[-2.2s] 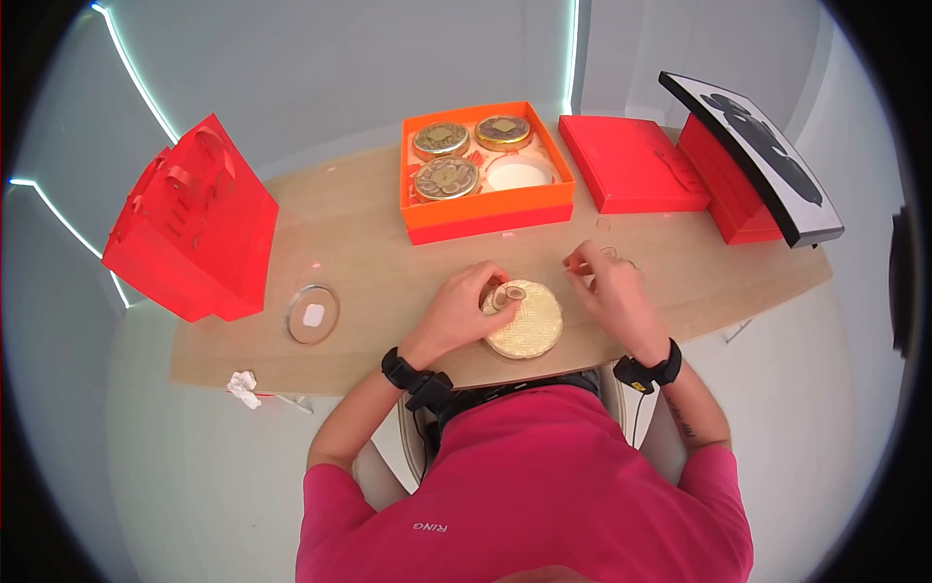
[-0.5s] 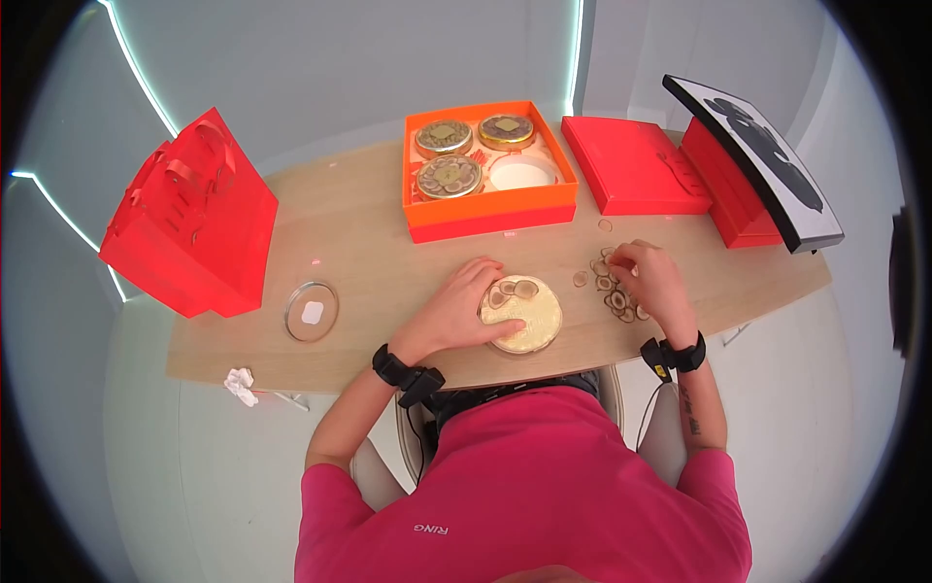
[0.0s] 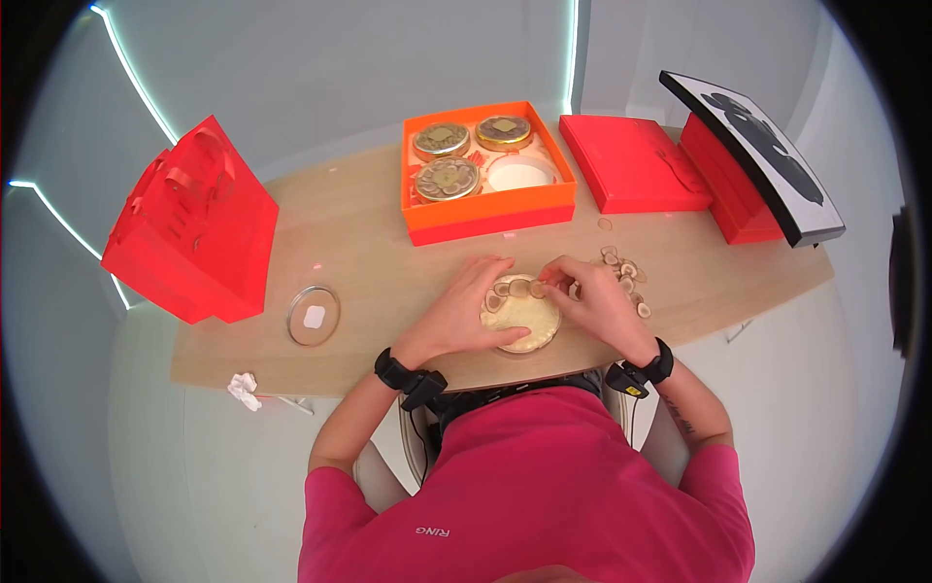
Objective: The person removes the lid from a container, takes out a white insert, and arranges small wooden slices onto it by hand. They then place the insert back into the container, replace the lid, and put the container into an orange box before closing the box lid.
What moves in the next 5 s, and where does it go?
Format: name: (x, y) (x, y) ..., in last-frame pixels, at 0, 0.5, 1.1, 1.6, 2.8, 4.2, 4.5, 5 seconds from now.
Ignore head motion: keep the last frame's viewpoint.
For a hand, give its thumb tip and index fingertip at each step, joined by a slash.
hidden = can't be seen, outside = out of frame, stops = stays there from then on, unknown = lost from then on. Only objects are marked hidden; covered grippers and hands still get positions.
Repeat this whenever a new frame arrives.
dark-rimmed wooden slice: hidden hidden hidden (626, 271) (544, 290) (541, 298) stops
pale wooden slice: hidden hidden hidden hidden hidden (643, 309) (643, 310) (620, 295)
left hand: (519, 336)/(511, 265) (510, 359)/(528, 277) (261, 377)/(324, 336) (235, 483)/(284, 500) (249, 489)/(292, 500) (293, 579)/(298, 564) outside outside
right hand: (545, 290)/(547, 279) (619, 252)/(612, 244) (608, 271)/(606, 266) (629, 277)/(626, 266) (558, 302)/(552, 292) (655, 296)/(655, 285) (646, 310)/(650, 298) (624, 299)/(630, 290)

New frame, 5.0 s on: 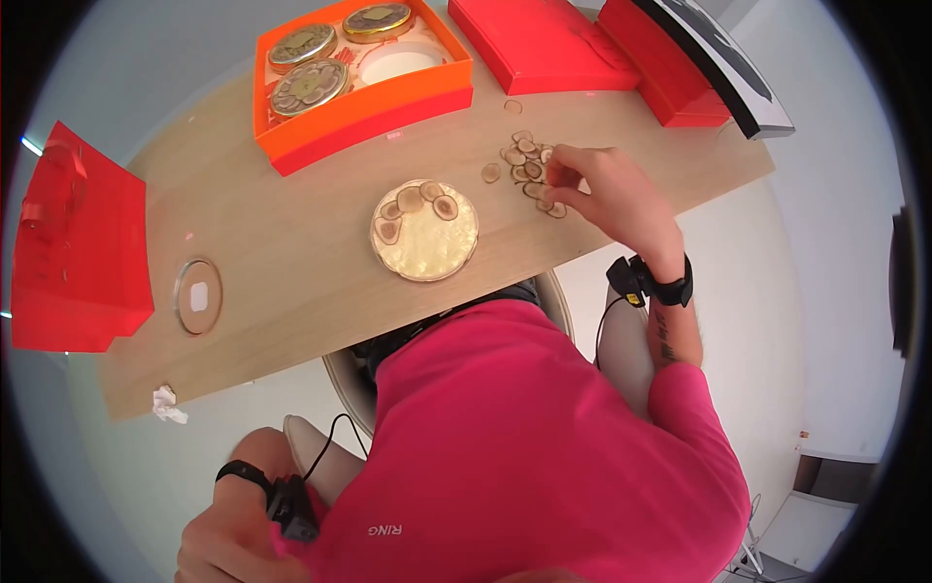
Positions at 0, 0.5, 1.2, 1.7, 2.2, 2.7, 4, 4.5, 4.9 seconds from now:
round gold container with insert: (424, 230) (424, 230) (424, 230) (411, 230) (409, 234) (404, 238) (402, 230) (402, 227) (410, 228)
pale wooden slice: (548, 191) (452, 207) (390, 202) (390, 202) (390, 202) (390, 202) (390, 202) hidden hidden
light tan wooden slice: hidden hidden hidden hidden (521, 159) (419, 205) (372, 207) stops
dark brown wooden slice: hidden hidden hidden hidden hidden (428, 180) (387, 207) stops
right hand: (553, 194)/(559, 182) (463, 205)/(467, 193) (571, 180)/(568, 155) (539, 173)/(543, 160) (532, 169)/(529, 154) (440, 189)/(441, 174) (483, 163)/(488, 155) (530, 175)/(530, 163) (527, 174)/(530, 161)

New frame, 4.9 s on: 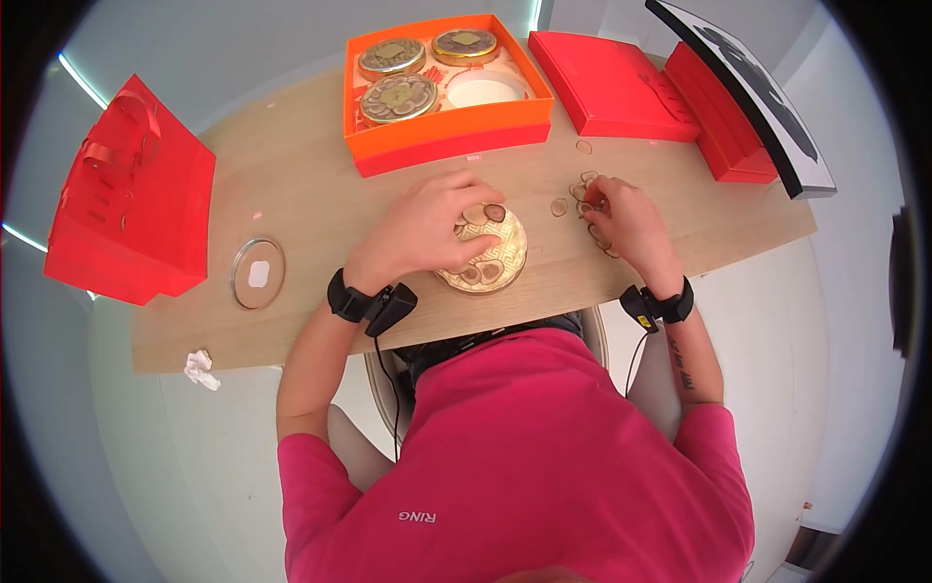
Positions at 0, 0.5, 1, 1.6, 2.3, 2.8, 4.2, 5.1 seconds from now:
round gold container with insert: (481, 246) (487, 257) (488, 261) (492, 262) (491, 261) (493, 263) stops
small wooden slice: (585, 208) (529, 217) (499, 229) stops
small wooden slice: hidden hidden hidden (583, 202) (587, 209) (543, 220) (488, 229) (488, 229)
right hand: (591, 213)/(595, 201) (547, 224)/(543, 212) (523, 237)/(513, 224) (591, 208)/(585, 195) (598, 215)/(591, 199) (552, 226)/(552, 213) (579, 202)/(579, 195) (598, 200)/(590, 186)

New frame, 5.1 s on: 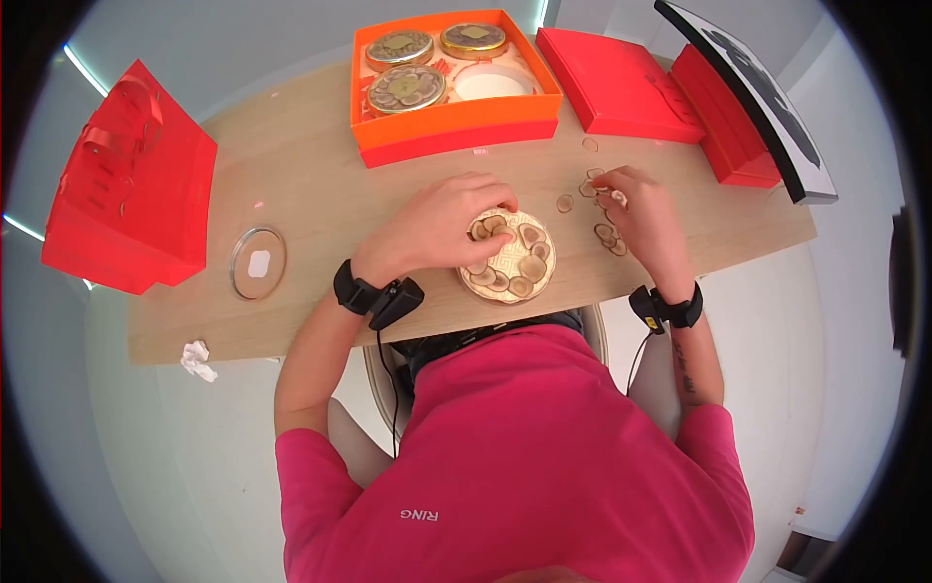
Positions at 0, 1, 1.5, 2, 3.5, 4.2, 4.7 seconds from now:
small wooden slice: (600, 191) (556, 199) (548, 211) (501, 225) (506, 224) hidden hidden
oval wooden slice: hidden hidden hidden hidden hidden (605, 230) (557, 229)
left hand: (503, 241)/(505, 214) (498, 237)/(498, 223) (497, 219)/(500, 206) (473, 203)/(491, 198) (492, 192)/(500, 185) (501, 257)/(498, 236) (498, 255)/(498, 235)
right hand: (604, 197)/(597, 183) (567, 204)/(573, 194) (559, 220)/(555, 207) (534, 241)/(514, 226) (543, 247)/(526, 235) (611, 229)/(611, 215) (572, 225)/(566, 214)

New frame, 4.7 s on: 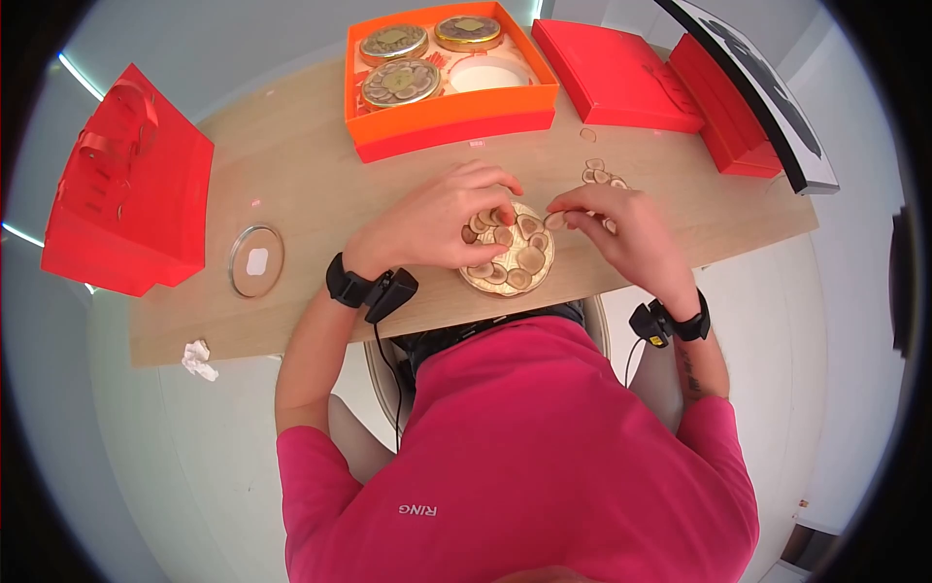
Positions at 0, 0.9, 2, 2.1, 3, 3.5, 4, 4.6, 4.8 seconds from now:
oval wooden slice: (555, 220) (507, 214) hidden hidden hidden hidden hidden hidden hidden
small wooden slice: hidden hidden (573, 204) (561, 211) (508, 237) (508, 237) (508, 237) (508, 237) hidden
small wooden slice: hidden hidden hidden hidden hidden (613, 183) (604, 192) (511, 253) (510, 254)
left hand: (496, 247)/(495, 227) (477, 215)/(489, 203) (498, 257)/(501, 239) (498, 258)/(502, 238) (473, 217)/(474, 215) (479, 239)/(478, 235) (470, 236)/(486, 237) (470, 224)/(484, 230) (476, 236)/(498, 246)
right hand: (570, 216)/(564, 205) (531, 223)/(527, 212) (587, 205)/(589, 193) (577, 211)/(577, 200) (586, 197)/(575, 179) (616, 189)/(615, 174) (608, 194)/(605, 182) (547, 250)/(533, 240) (604, 204)/(597, 192)

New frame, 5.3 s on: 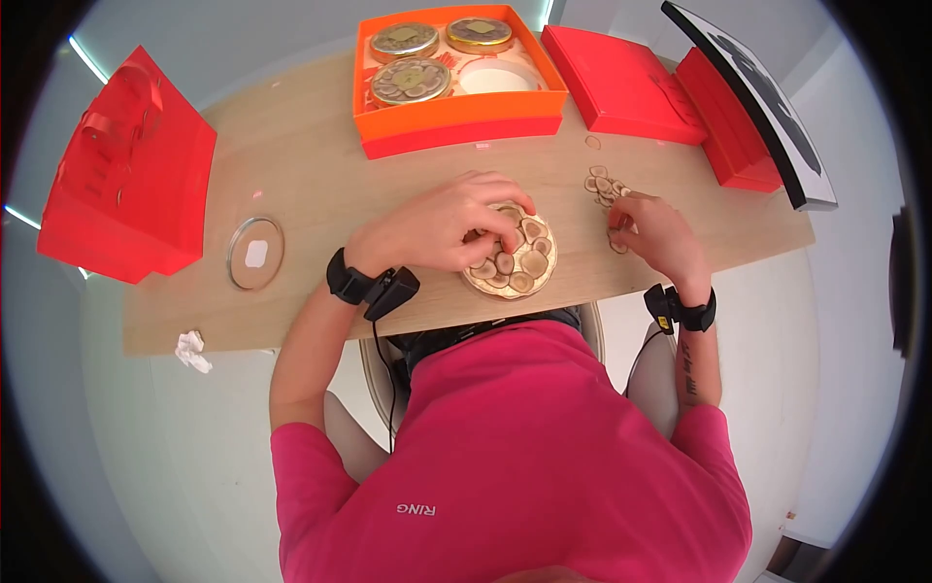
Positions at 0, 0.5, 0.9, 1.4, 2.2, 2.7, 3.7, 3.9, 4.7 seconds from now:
small wooden slice: (616, 235) (539, 244) (534, 247) hidden hidden hidden hidden hidden hidden
small wooden slice: (619, 246) (619, 246) (619, 246) (618, 240) (592, 227) (533, 232) hidden hidden hidden
small wooden slice: hidden hidden hidden hidden hidden hidden (572, 231) (548, 225) (509, 219)
left hand: (489, 241)/(498, 252) (484, 229)/(486, 242) (484, 235)/(534, 240) (513, 261)/(537, 250) (500, 237)/(515, 237) (480, 216)/(491, 227) (498, 261)/(517, 268) (489, 253)/(508, 263) (481, 217)/(488, 206)
right hand: (621, 239)/(620, 226) (550, 235)/(548, 225) (630, 224)/(631, 214) (622, 241)/(625, 232) (596, 235)/(602, 223) (556, 259)/(551, 245) (584, 231)/(586, 219) (560, 224)/(563, 215) (632, 189)/(634, 171)

